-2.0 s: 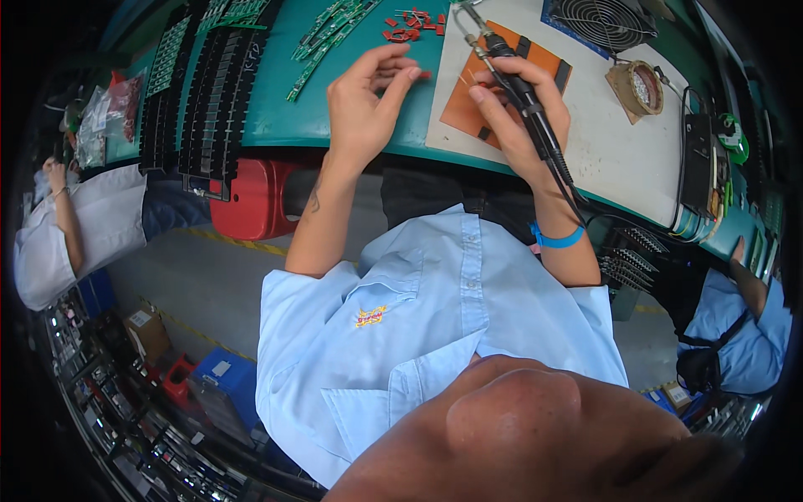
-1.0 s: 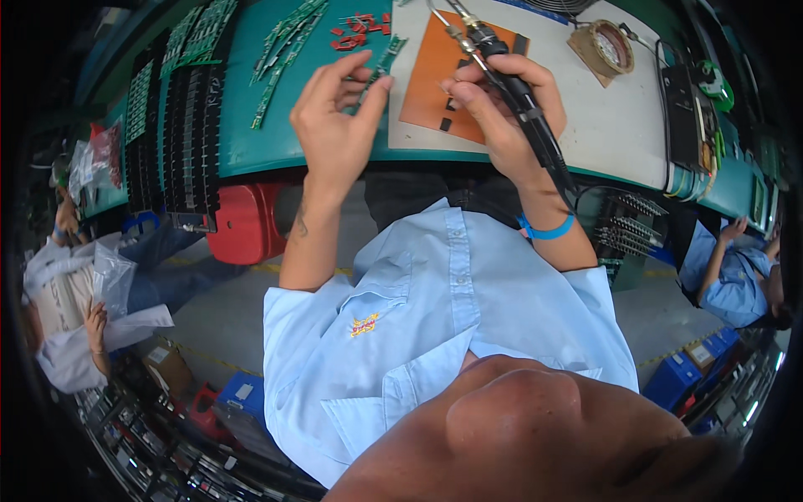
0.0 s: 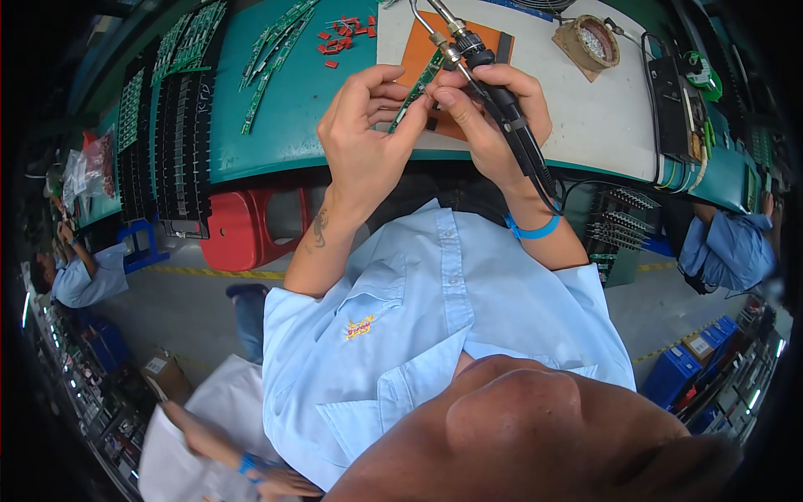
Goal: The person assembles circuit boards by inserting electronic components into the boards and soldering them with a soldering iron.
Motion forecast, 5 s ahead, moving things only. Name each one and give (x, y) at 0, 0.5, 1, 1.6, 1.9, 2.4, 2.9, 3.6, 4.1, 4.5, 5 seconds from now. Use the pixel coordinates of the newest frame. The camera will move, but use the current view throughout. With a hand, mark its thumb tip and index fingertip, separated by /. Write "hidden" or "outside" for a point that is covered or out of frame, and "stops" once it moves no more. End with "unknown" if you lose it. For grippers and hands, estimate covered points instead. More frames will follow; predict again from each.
black soldering iron with solder feeder: (497, 95) (517, 94) (520, 90) (511, 91) (506, 88) (524, 98) (517, 161) (511, 162) (615, 111) (517, 170) (512, 166)
narrow green circuit board: (417, 90) (425, 100) (425, 104) (417, 109) (424, 114) (419, 114) (403, 101) (403, 102) (398, 98) (409, 95) (408, 96)
red capacitor with wire leads: (434, 93) (439, 95) (440, 93) (437, 100) (440, 109) hidden hidden hidden hidden hidden hidden
left hand: (424, 102)/(400, 74) (432, 115)/(407, 84) (433, 118)/(415, 88) (425, 116)/(409, 82) (412, 111)/(421, 87) (416, 112)/(418, 74) (403, 96)/(397, 60) (401, 98)/(398, 62) (396, 93)/(391, 59) (406, 89)/(403, 56) (406, 92)/(403, 57)
right hand: (440, 98)/(474, 72) (445, 93)/(492, 61) (455, 90)/(499, 54) (457, 93)/(490, 56) (454, 103)/(483, 61) (482, 107)/(502, 67) (497, 178)/(494, 149) (493, 177)/(485, 153) (579, 106)/(600, 86) (504, 182)/(502, 157) (494, 181)/(489, 157)

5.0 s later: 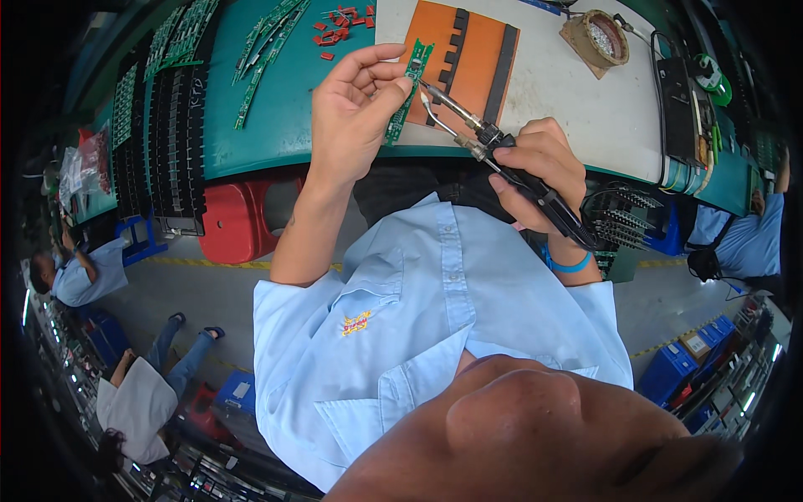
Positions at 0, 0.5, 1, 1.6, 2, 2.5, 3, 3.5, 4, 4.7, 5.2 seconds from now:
black soldering iron with solder feeder: (514, 166) (511, 166) (626, 116) (616, 120) (589, 115) (479, 81) (519, 82) (521, 82) (524, 94) (516, 99) (518, 100)
narrow green circuit board: (406, 90) (409, 90) (395, 33) hidden hidden hidden hidden hidden hidden hidden hidden
narrow green circuit board: (251, 93) (251, 93) (251, 93) (251, 93) (251, 93) (251, 93) (252, 88) (281, 80) (393, 76) (411, 93) (416, 99)
red capacitor with wire leads: (326, 56) (326, 56) (326, 56) (326, 56) (326, 56) (420, 91) (466, 75) (471, 77) (472, 84) stops
left hand: (404, 85)/(401, 49) (407, 85)/(402, 49) (392, 39)/(388, 12) outside (327, 58)/(317, 49) (421, 100)/(421, 84) (279, 92)/(260, 74) (279, 93)/(261, 74) (391, 87)/(375, 56) (424, 101)/(403, 82) (429, 107)/(410, 89)
right hand: (496, 180)/(490, 157) (499, 179)/(494, 155) (596, 101)/(618, 85) (589, 109)/(609, 91) (559, 111)/(577, 84) (433, 98)/(445, 59) (466, 90)/(489, 50) (468, 91)/(495, 50) (465, 97)/(498, 56) (453, 105)/(492, 63) unknown

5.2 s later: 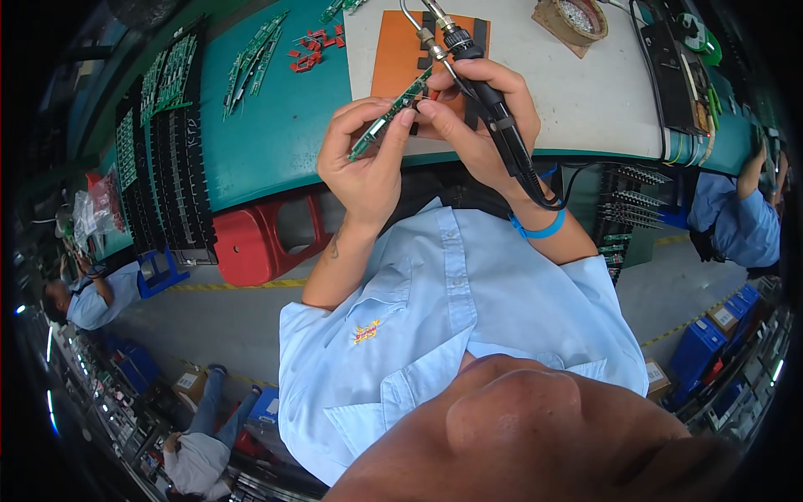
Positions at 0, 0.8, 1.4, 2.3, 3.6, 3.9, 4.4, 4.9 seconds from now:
black soldering iron with solder feeder: (491, 97) (496, 98) (512, 85) (513, 104) (500, 159) (567, 113) (594, 103) (528, 130)
narrow green circuit board: (390, 113) (407, 131) (439, 116) (403, 120) (382, 116) (360, 108) stops
left hand: (406, 118)/(384, 104) (422, 130)/(414, 116) (429, 140)/(435, 125) (397, 107)/(388, 83) (382, 97)/(374, 73) (356, 90)/(348, 71) (347, 97)/(337, 78) (352, 96)/(342, 77)

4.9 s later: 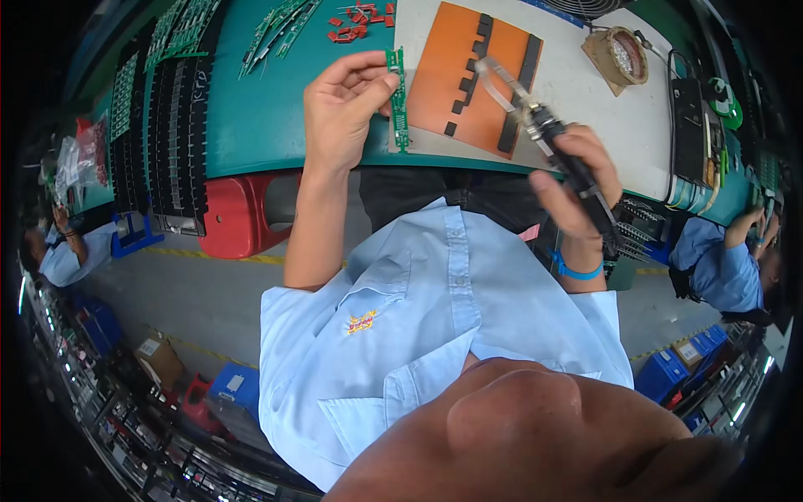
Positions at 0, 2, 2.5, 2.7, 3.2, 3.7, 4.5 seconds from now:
black soldering iron with solder feeder: (565, 157) (517, 166) (510, 164) (507, 165) (645, 135) (634, 139) (629, 145)
left hand: (392, 81)/(385, 58) (399, 86)/(392, 60) (401, 87)/(394, 61) (399, 87)/(392, 62) (411, 83)/(407, 61) (391, 71)/(387, 46) outside
right hand: (552, 165)/(572, 131) (501, 184)/(503, 154) (496, 180)/(490, 153) (495, 181)/(490, 154) (624, 122)/(637, 106) (620, 128)/(635, 112) (606, 130)/(629, 114)

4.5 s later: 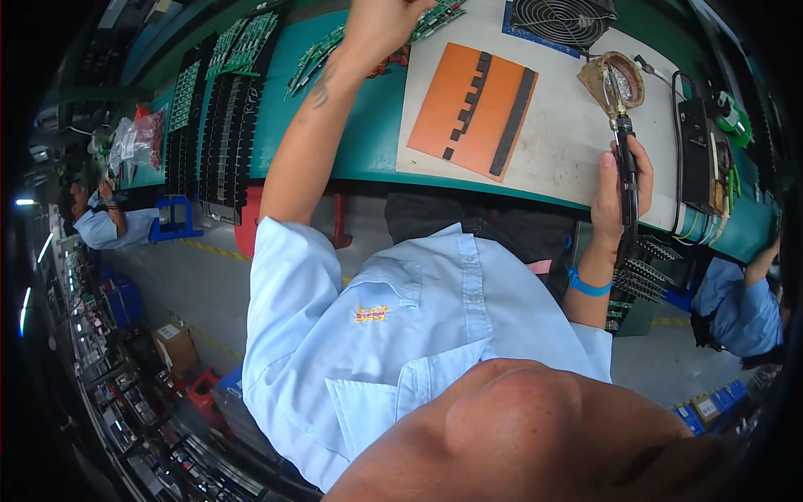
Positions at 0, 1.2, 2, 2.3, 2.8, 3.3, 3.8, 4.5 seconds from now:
black soldering iron with solder feeder: (626, 169) (537, 132) (539, 131) (536, 131) (539, 128) (530, 141) (527, 144) (530, 148)
narrow green circuit board: hidden hidden hidden (327, 59) (326, 73) (430, 115) (437, 125) (445, 131)
left hand: (418, 15)/(415, 9) (432, 112)/(431, 97) (329, 82)/(320, 79) (331, 70)/(323, 65) (336, 77)/(329, 71) (429, 129)/(414, 116) (438, 139)/(422, 127) (445, 147)/(429, 134)
right hand: (603, 156)/(625, 138) (486, 134)/(518, 102) (493, 130)/(519, 101) (493, 130)/(516, 100) (492, 129)/(522, 98) (476, 134)/(517, 104) (470, 135)/(512, 108) (475, 138)/(515, 112)

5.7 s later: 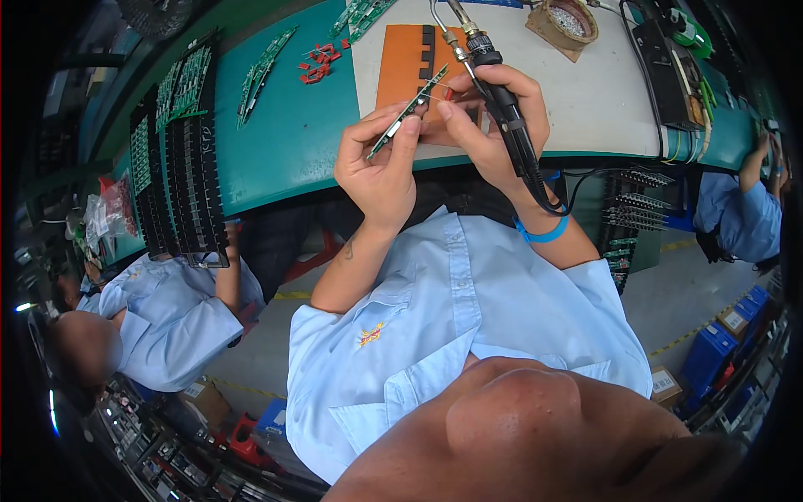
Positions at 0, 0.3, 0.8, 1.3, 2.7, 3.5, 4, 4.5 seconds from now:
black soldering iron with solder feeder: (501, 103) (503, 101) (540, 98) (521, 97) (503, 148) (487, 155) (494, 156) (484, 164)
narrow green circuit board: (408, 112) (421, 119) (464, 98) (451, 102) (375, 119) stops
left hand: (414, 127)/(392, 118) (434, 133)/(413, 122) (462, 143)/(459, 117) (443, 117)/(444, 94) (361, 105)/(364, 80) (373, 108)/(371, 83) stops
right hand: (444, 112)/(476, 71) (448, 108)/(483, 70) (482, 85)/(515, 51) (466, 100)/(500, 58) (482, 168)/(479, 133) (471, 176)/(457, 148) (476, 176)/(465, 150) (471, 182)/(456, 157)

